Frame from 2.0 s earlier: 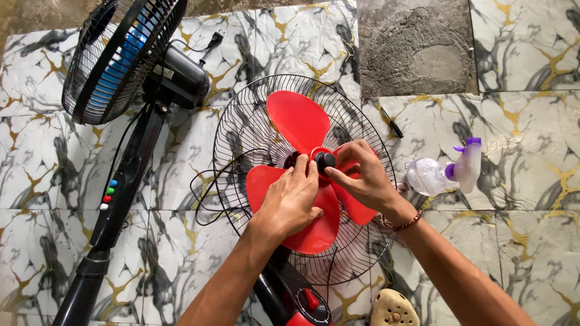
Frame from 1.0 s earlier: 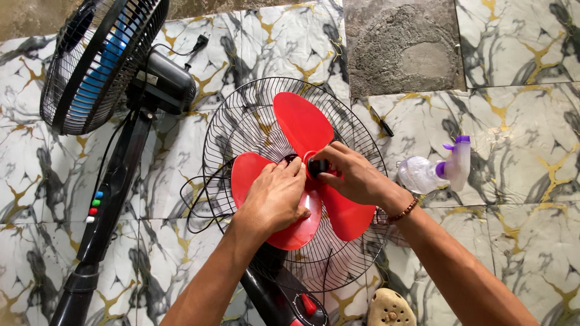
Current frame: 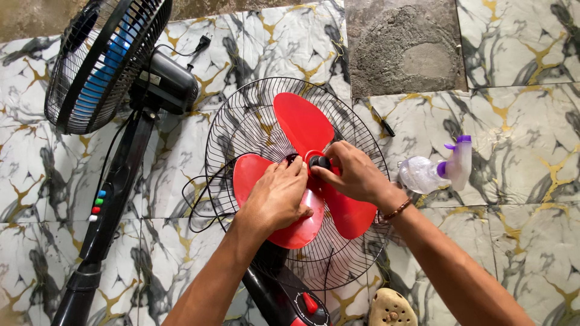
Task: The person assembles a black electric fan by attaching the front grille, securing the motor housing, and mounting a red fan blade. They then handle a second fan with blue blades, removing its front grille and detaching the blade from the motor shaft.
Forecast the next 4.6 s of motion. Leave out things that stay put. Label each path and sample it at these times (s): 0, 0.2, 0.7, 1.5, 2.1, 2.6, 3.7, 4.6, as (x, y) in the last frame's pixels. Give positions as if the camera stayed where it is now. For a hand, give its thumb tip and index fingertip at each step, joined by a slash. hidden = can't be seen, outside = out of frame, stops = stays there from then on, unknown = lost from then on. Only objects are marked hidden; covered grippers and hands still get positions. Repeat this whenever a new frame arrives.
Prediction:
black fan with red blades: (297, 186) (297, 186) (298, 186) (296, 181) (285, 162) (411, 134) outside outside
black blade lock cap: (319, 164) (318, 165) (319, 164) outside stops
left hand: (311, 214)/(303, 165) (309, 214)/(302, 164) (312, 214)/(303, 163) (286, 229)/(284, 208) (285, 198)/(279, 182) (391, 189)/(391, 169) (565, 264)/(568, 240) (482, 242)/(493, 229)
right hand: (316, 170)/(331, 163) (313, 161)/(333, 169) (317, 171)/(327, 159) (308, 191)/(326, 146) (318, 189)/(326, 141) (486, 214)/(496, 165) outside (525, 233)/(540, 223)

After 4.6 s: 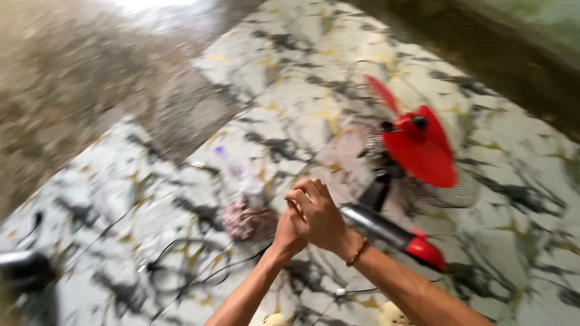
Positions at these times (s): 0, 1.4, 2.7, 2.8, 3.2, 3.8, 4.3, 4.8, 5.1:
black stand fan with blue blades: (23, 272) (23, 272) (23, 272) (23, 272) (23, 272) (23, 272) (23, 272) outside outside
black power cord with plug: (186, 267) (260, 211) (331, 162) (331, 162) (331, 162) hidden hidden hidden hidden
left hand: (313, 220)/(313, 206) (238, 206)/(248, 237) (261, 214)/(258, 204) (253, 227)/(247, 209) (226, 251)/(193, 225) outside outside outside outside
right hand: (288, 208)/(287, 196) (269, 256)/(260, 210) (266, 229)/(255, 216) (259, 234)/(245, 222) (229, 251)/(204, 220) outside outside outside/(34, 324) (15, 294)/(50, 263)

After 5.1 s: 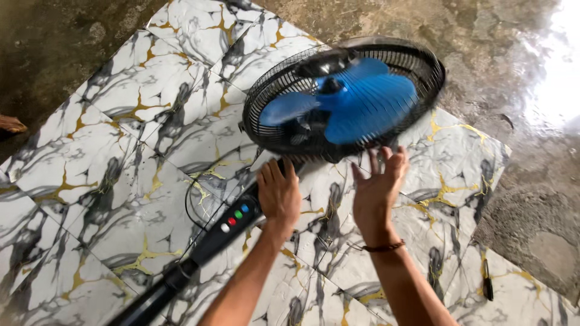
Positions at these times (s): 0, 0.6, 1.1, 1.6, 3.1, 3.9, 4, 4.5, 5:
black stand fan with blue blades: (335, 109) (398, 147) (428, 187) (538, 219) (538, 219) (416, 165) (419, 166) (423, 168) (421, 171)
small black-handled screwdriver: (487, 283) (487, 283) (487, 283) (487, 283) (519, 182) (356, 187) (356, 186) (354, 191) (352, 191)
left hand: (296, 178)/(284, 158) (315, 158)/(314, 144) (392, 258)/(343, 197) (443, 301)/(433, 265) (486, 207)/(500, 166) (356, 214)/(354, 191) (354, 212)/(354, 190) (353, 214)/(350, 195) (348, 215)/(342, 202)
right hand: (398, 156)/(398, 146) (445, 220)/(428, 207) (424, 254)/(413, 256) (439, 256)/(445, 244) (495, 188)/(496, 163) (356, 196)/(353, 179) (355, 196)/(352, 180) (351, 199)/(346, 185) (342, 195)/(349, 188)

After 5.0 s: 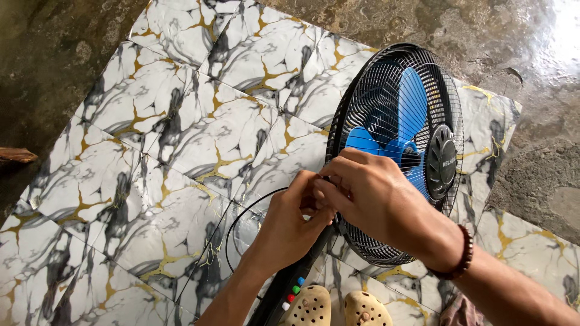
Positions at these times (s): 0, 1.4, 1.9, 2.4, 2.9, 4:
small black-handled screwdriver: (328, 184) (325, 191) (320, 200) (327, 204) (325, 195) (325, 200)
left hand: (332, 206)/(326, 194) (328, 203)/(325, 201) (334, 212)/(325, 207) (331, 214)/(331, 204) (335, 215)/(333, 212) (335, 211)/(329, 202)
right hand: (320, 188)/(328, 181) (309, 189)/(328, 180) (320, 197)/(326, 193) (330, 198)/(317, 191) (317, 197)/(335, 193) (322, 193)/(328, 188)

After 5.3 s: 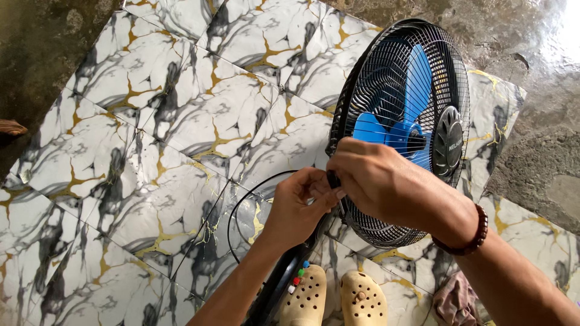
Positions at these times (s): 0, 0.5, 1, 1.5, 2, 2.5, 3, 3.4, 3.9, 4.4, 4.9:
small black-handled screwdriver: (334, 182) (329, 177) (333, 180) (332, 187) (333, 176) (337, 196) (329, 176) (323, 173) (328, 172) stops
left hand: (340, 194)/(333, 187) (341, 191)/(325, 185) (338, 198)/(336, 198) (341, 200)/(340, 188) (340, 198)/(333, 195) (333, 199)/(332, 195) (340, 195)/(322, 191) (333, 192)/(321, 194) (338, 192)/(329, 184) (341, 192)/(325, 190) (336, 195)/(326, 192)
right hand: (338, 178)/(334, 172) (330, 180)/(338, 179) (313, 182)/(341, 176) (331, 186)/(328, 180) (320, 179)/(348, 174) (334, 188)/(313, 174) (319, 178)/(342, 176) (328, 178)/(330, 169) (323, 181)/(342, 174) (320, 177)/(339, 173) (317, 179)/(332, 160)

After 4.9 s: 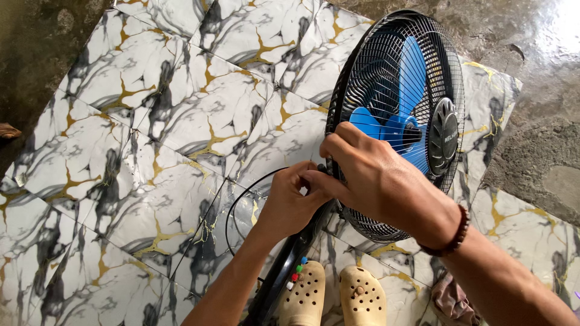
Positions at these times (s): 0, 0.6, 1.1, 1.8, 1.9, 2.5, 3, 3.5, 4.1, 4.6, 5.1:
black stand fan with blue blades: (391, 131) (389, 131) (390, 136) (390, 144) (391, 141) (383, 143) (387, 136) stops
round wire front grille: (442, 137) (442, 137) (446, 135) (462, 138) (468, 137) (479, 144) (478, 81) outside outside outside outside
small black-handled screwdriver: (326, 169) (342, 172) hidden hidden hidden hidden hidden hidden hidden hidden (485, 191)
left hand: (334, 192)/(324, 189) (327, 175)/(322, 158) (336, 164)/(329, 139) (331, 164)/(324, 135) (328, 162)/(323, 133) (329, 153)/(316, 127) (354, 169)/(350, 141) (506, 204)/(491, 198) (499, 169)/(497, 169) (484, 211)/(473, 221) (423, 240)/(449, 210)
right hand: (314, 177)/(329, 157) (355, 133)/(346, 138) (343, 157)/(362, 139) (351, 157)/(373, 148) (352, 159)/(373, 154) (350, 169)/(373, 154) (420, 87)/(452, 86) outside (537, 209)/(573, 202) (500, 233)/(524, 219) (470, 212)/(480, 198)

